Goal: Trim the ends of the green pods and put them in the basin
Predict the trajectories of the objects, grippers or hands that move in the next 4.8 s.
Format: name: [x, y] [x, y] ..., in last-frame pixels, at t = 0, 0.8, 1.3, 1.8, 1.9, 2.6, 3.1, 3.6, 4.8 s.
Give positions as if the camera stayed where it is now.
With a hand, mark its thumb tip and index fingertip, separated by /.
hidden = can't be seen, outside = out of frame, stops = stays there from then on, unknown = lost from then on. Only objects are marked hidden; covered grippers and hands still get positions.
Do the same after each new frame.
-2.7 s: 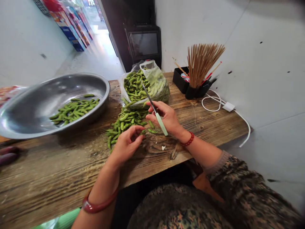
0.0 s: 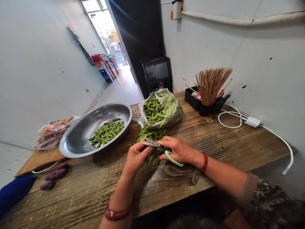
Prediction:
scissors with mint green handle: [163, 149] [163, 148] [162, 148] [163, 149] [163, 148] [165, 145] [164, 145] [165, 143] [163, 148]
left hand: [154, 147]/[154, 145] [148, 144]/[146, 141] [152, 145]/[151, 142] [152, 145]/[153, 144] [152, 146]/[154, 144] [147, 143]/[148, 142] [153, 145]/[152, 140] [148, 147]/[151, 144] [153, 145]/[156, 144]
right hand: [161, 160]/[156, 145] [160, 158]/[156, 141] [160, 159]/[156, 142] [160, 161]/[156, 143] [160, 162]/[156, 143] [161, 153]/[158, 141] [160, 152]/[158, 141] [161, 151]/[159, 139] [160, 160]/[156, 144]

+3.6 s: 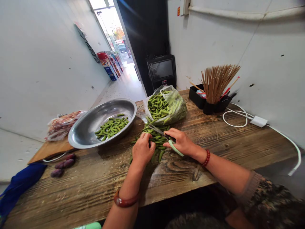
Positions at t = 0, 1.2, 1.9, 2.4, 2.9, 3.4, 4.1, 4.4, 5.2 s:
green soybean pod: hidden hidden hidden hidden hidden hidden [150, 141] [145, 135] [149, 142]
left hand: [151, 142]/[154, 139] [157, 140]/[159, 139] [152, 137]/[149, 137] [154, 138]/[154, 136] [156, 139]/[155, 139] [149, 137]/[149, 137] [153, 144]/[154, 142] [150, 137]/[148, 138] [158, 142]/[158, 141]
right hand: [164, 146]/[162, 135] [163, 154]/[160, 139] [163, 148]/[161, 136] [163, 152]/[159, 137] [163, 152]/[160, 138] [164, 150]/[160, 137] [164, 146]/[162, 135] [163, 147]/[162, 136] [163, 155]/[158, 139]

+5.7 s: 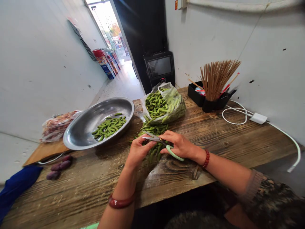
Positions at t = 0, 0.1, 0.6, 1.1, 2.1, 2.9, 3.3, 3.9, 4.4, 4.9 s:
green soybean pod: hidden hidden hidden hidden hidden [138, 141] [141, 139] [146, 141] [146, 141] [143, 139]
left hand: [157, 142]/[157, 140] [156, 142]/[156, 140] [153, 141]/[150, 143] [144, 134]/[142, 137] [147, 134]/[145, 137] [145, 141]/[142, 139] [149, 139]/[149, 138] [155, 142]/[156, 139] [155, 142]/[156, 139] [151, 139]/[149, 138]
right hand: [162, 153]/[157, 139] [162, 153]/[157, 140] [162, 152]/[158, 140] [162, 155]/[157, 139] [161, 151]/[158, 140] [163, 147]/[160, 135] [162, 149]/[159, 136] [161, 156]/[158, 139] [162, 153]/[158, 140] [162, 146]/[161, 135]

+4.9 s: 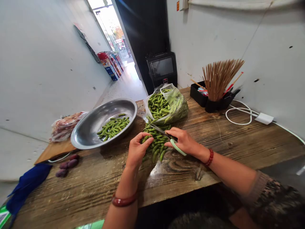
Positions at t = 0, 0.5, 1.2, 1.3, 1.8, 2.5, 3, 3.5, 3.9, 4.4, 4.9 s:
green soybean pod: hidden hidden hidden hidden hidden [148, 142] [141, 138] [146, 139] [148, 140] [148, 140] [143, 139]
left hand: [154, 139]/[152, 138] [150, 136]/[150, 133] [158, 139]/[160, 141] [158, 139]/[160, 142] [158, 140]/[159, 141] [153, 141]/[154, 141] [150, 137]/[148, 138] [155, 138]/[154, 138] [157, 139]/[157, 138] [158, 139]/[158, 138] [154, 138]/[151, 138]
right hand: [165, 146]/[164, 135] [164, 151]/[161, 137] [164, 153]/[161, 137] [165, 153]/[161, 138] [165, 151]/[161, 140] [165, 146]/[163, 135] [165, 146]/[163, 134] [165, 151]/[162, 136] [165, 153]/[161, 137] [165, 151]/[162, 139] [165, 147]/[163, 137]

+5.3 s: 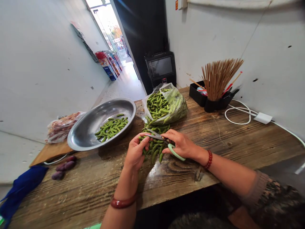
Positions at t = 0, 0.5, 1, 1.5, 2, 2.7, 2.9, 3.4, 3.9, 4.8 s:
green soybean pod: [144, 139] [143, 139] [144, 139] [141, 138] [106, 119] hidden hidden hidden hidden hidden
left hand: [151, 138]/[150, 136] [153, 139]/[152, 137] [153, 139]/[152, 137] [149, 138]/[147, 136] [115, 116]/[110, 111] [149, 137]/[151, 137] [150, 137]/[149, 137] [155, 139]/[156, 137] [156, 141]/[157, 139] [150, 135]/[148, 135]
right hand: [164, 153]/[160, 137] [164, 153]/[160, 137] [164, 152]/[161, 139] [164, 149]/[161, 138] [165, 145]/[163, 135] [164, 145]/[163, 134] [164, 145]/[163, 134] [164, 150]/[160, 136] [164, 154]/[159, 137] [165, 146]/[162, 135]

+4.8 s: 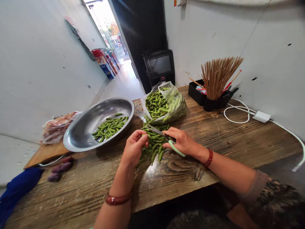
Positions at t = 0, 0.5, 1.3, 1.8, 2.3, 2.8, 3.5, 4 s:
left hand: [149, 135]/[147, 135] [152, 137]/[152, 135] [155, 139]/[155, 137] [146, 135]/[146, 132] [152, 140]/[151, 137] [150, 135]/[149, 137] [157, 141]/[158, 139] [157, 142]/[157, 140]
right hand: [164, 146]/[161, 135] [164, 150]/[160, 136] [164, 151]/[160, 137] [164, 146]/[162, 134] [164, 145]/[161, 134] [164, 147]/[160, 136] [164, 153]/[159, 137] [164, 151]/[159, 139]

